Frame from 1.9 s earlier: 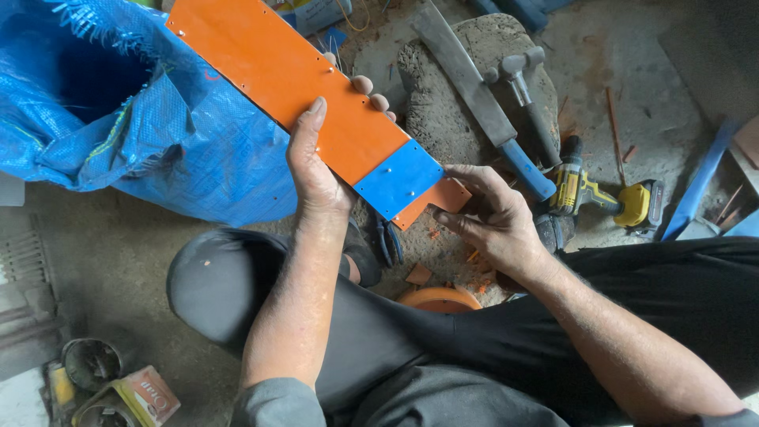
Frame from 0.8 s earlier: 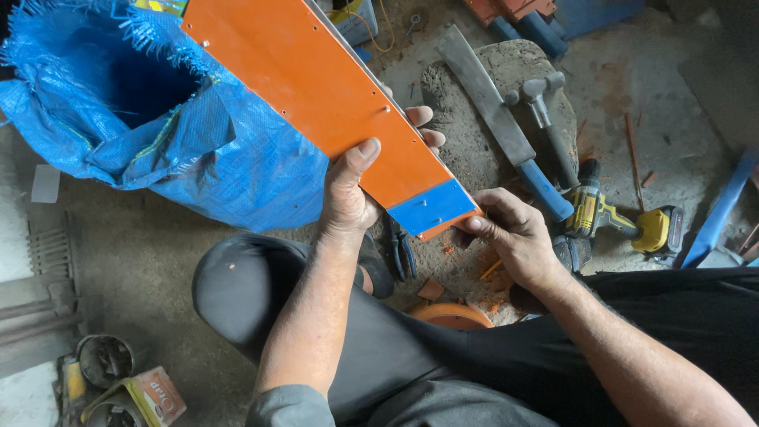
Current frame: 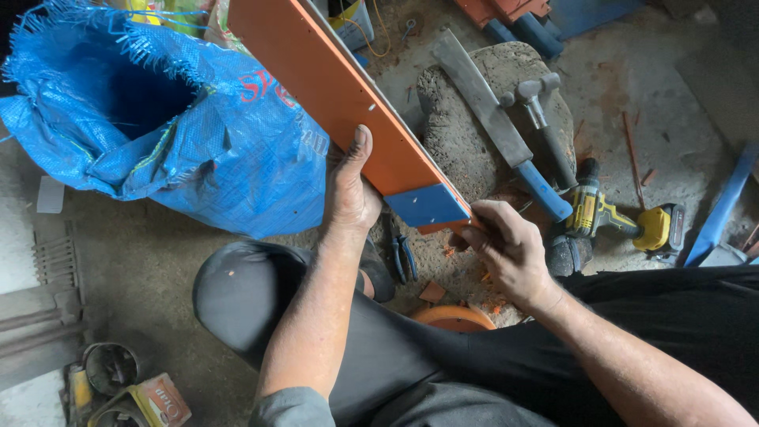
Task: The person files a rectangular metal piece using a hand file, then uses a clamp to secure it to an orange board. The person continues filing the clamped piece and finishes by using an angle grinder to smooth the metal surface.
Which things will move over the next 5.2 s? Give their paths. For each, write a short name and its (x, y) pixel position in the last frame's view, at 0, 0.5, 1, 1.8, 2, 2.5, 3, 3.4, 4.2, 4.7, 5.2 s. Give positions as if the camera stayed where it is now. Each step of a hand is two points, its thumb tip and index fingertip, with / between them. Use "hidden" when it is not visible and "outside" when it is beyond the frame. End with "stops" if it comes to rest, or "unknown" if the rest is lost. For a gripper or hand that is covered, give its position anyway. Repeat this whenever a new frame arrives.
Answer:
orange sheath with blue band: (342, 101) (365, 116) (376, 130) (396, 140) (392, 137) (356, 129) (201, 149) (182, 164) (189, 147) (196, 146) (282, 133)
large gray spring clamp: hidden hidden hidden hidden hidden hidden (391, 142) (391, 142) (398, 132) (392, 199) (415, 237)
dark spring clamp with yellow tab: hidden hidden hidden hidden hidden hidden (380, 147) (380, 147) (380, 147) (391, 220) (407, 257)
left hand: (360, 130)/(362, 107) (386, 134)/(402, 104) (391, 139)/(408, 116) (407, 147)/(431, 136) (406, 152)/(425, 131) (365, 140)/(374, 104) (253, 151)/(244, 129) (244, 165)/(217, 145) (241, 159)/(204, 135) (257, 165)/(204, 132) (299, 156)/(309, 114)
right hand: (467, 232)/(465, 212) (466, 216)/(454, 212) (465, 215)/(460, 214) (465, 212)/(457, 191) (462, 210)/(458, 183) (469, 203)/(464, 207) (461, 254)/(462, 246) (427, 222)/(428, 207) (398, 141)/(404, 132) (406, 234)/(407, 221) (444, 241)/(439, 224)

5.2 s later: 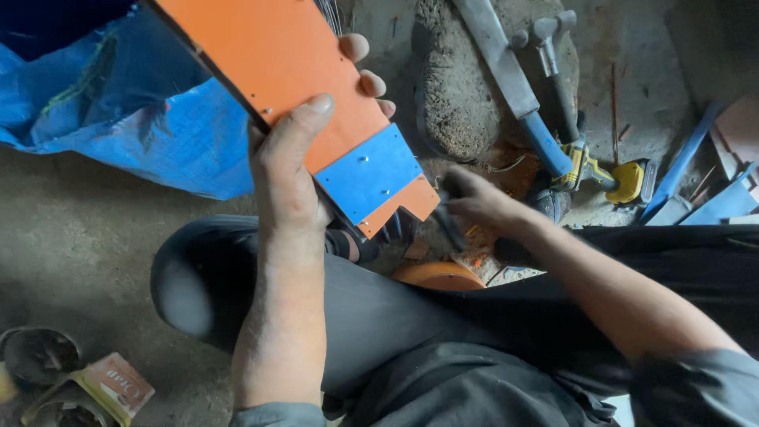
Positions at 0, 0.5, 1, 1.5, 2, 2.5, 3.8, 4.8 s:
orange sheath with blue band: (291, 71) (354, 72) (382, 64) (387, 59) (404, 62) (409, 64) (395, 67) (427, 78)
large gray spring clamp: (447, 213) (537, 221) (658, 241) (668, 224) (757, 220) (757, 224) (680, 216) (677, 177)
left hand: (320, 107)/(326, 45) (369, 110)/(389, 51) (386, 100)/(410, 48) (392, 93)/(410, 37) (412, 103)/(430, 51) (414, 98)/(437, 52) (407, 85)/(426, 52) (435, 116)/(456, 71)
right hand: (442, 208)/(436, 189) (508, 191)/(490, 178) (537, 241)/(486, 203) (491, 239)/(480, 180) (484, 255)/(485, 190) (481, 256)/(484, 195) (476, 232)/(511, 168) (551, 178)/(503, 168)

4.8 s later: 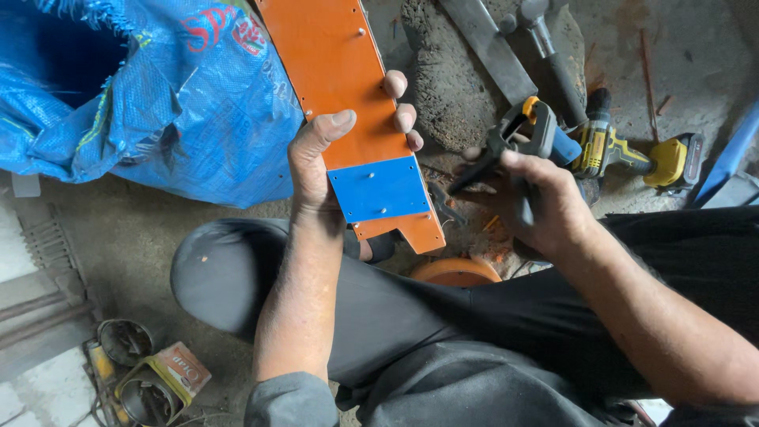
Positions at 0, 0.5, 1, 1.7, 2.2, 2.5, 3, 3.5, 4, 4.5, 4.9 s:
orange sheath with blue band: (338, 83) (340, 83) (265, 65) (209, 106) (228, 110) (253, 114) (341, 102) (380, 114) (428, 126) (438, 154) (437, 157)
large gray spring clamp: (519, 154) (485, 177) (433, 227) (424, 205) (434, 186) (440, 181) (439, 187) (467, 197) (490, 205) (495, 224) (491, 224)
left hand: (344, 118)/(375, 70) (345, 113)/(379, 69) (316, 99)/(314, 43) (328, 109)/(305, 50) (359, 124)/(340, 63) (368, 134)/(347, 78) (354, 113)/(356, 94) (396, 134)/(400, 103) (420, 218)/(417, 188) (446, 203)/(447, 107) (443, 203)/(447, 109)
right hand: (509, 160)/(472, 155) (484, 219)/(460, 193) (439, 280)/(418, 238) (419, 257)/(410, 234) (417, 238)/(408, 219) (422, 231)/(414, 191) (505, 159)/(494, 104) (494, 167)/(491, 131) (508, 169)/(510, 137) (499, 170)/(501, 132) (522, 220)/(537, 72)

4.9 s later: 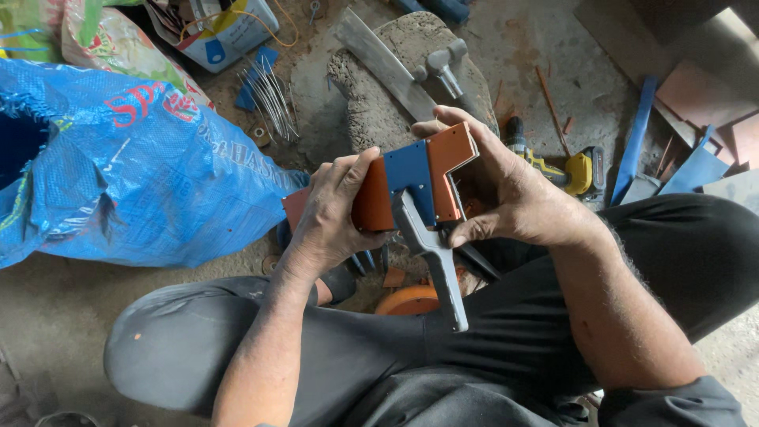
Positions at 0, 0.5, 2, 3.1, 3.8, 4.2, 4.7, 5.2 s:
orange sheath with blue band: (372, 192) (373, 192) (363, 182) (366, 189) (333, 293) (332, 298) stops
large gray spring clamp: (432, 249) (429, 254) (432, 223) (432, 100) (391, 212) (387, 215) (388, 222) (390, 224)
left hand: (391, 232)/(375, 148) (396, 233)/(372, 150) (398, 215)/(343, 143) (324, 190)/(292, 117) (204, 273)/(241, 222) (195, 282)/(237, 232) (172, 253)/(238, 235) (175, 263)/(248, 248)
right hand: (455, 243)/(445, 109) (446, 239)/(443, 115) (444, 209)/(450, 95) (391, 223)/(376, 199) (391, 300)/(381, 282) stops

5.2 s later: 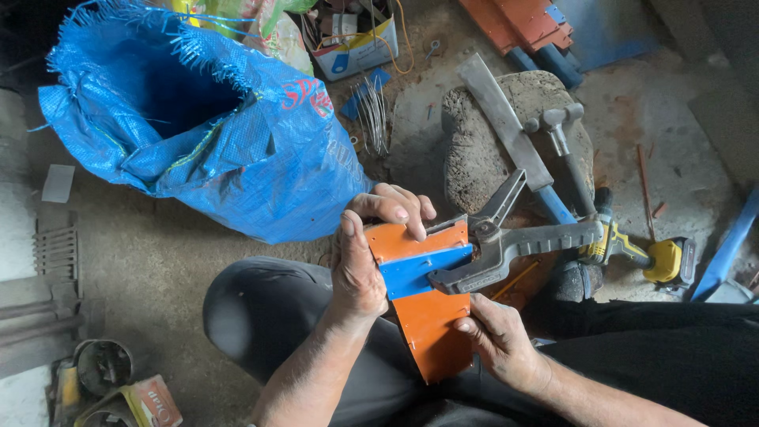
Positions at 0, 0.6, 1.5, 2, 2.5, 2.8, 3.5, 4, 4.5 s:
orange sheath with blue band: (425, 301) (429, 291) (495, 194) (497, 195) (507, 189) (514, 175) (520, 164) (516, 169) (499, 189)
large gray spring clamp: (498, 247) (489, 230) (542, 143) (541, 140) (555, 110) (564, 87) (625, 102) (610, 103) (597, 136)
left hand: (345, 219)/(399, 226) (346, 205)/(388, 214) (479, 221)/(516, 235) (489, 232)/(516, 242) (504, 268)/(516, 259) (500, 238)/(502, 204) (496, 238)/(499, 214) (496, 245)/(498, 217) (489, 230)/(495, 207)
right hand: (457, 321)/(448, 301) (457, 310)/(450, 296) (519, 186)/(499, 189) (520, 186)/(499, 191) (535, 184)/(516, 184) (544, 189)/(527, 178) (523, 212)/(518, 179) (522, 216)/(512, 187) (512, 228)/(510, 198)

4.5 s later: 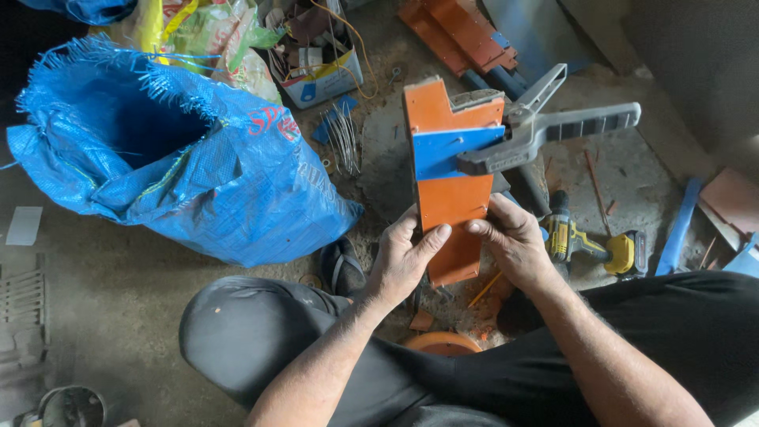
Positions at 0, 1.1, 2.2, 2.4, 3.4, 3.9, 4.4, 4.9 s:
orange sheath with blue band: (453, 190) (431, 199) (346, 179) (349, 177) (357, 181) (333, 176) (296, 182) (268, 196)
large gray spring clamp: (531, 133) (473, 126) (224, 103) (242, 104) (266, 115) (236, 124) (193, 190) (120, 187)
left hand: (446, 228)/(450, 206) (445, 228)/(448, 218) (343, 191)/(337, 169) (344, 188)/(339, 167) (337, 188)/(333, 171) (360, 200)/(350, 169) (312, 184)/(321, 163) (297, 193)/(289, 173)
right hand: (471, 226)/(466, 198) (466, 227)/(463, 205) (474, 248)/(511, 153) (467, 251)/(499, 154) (470, 257)/(487, 160) (488, 217)/(481, 194) (434, 238)/(432, 238) (417, 288)/(443, 265)

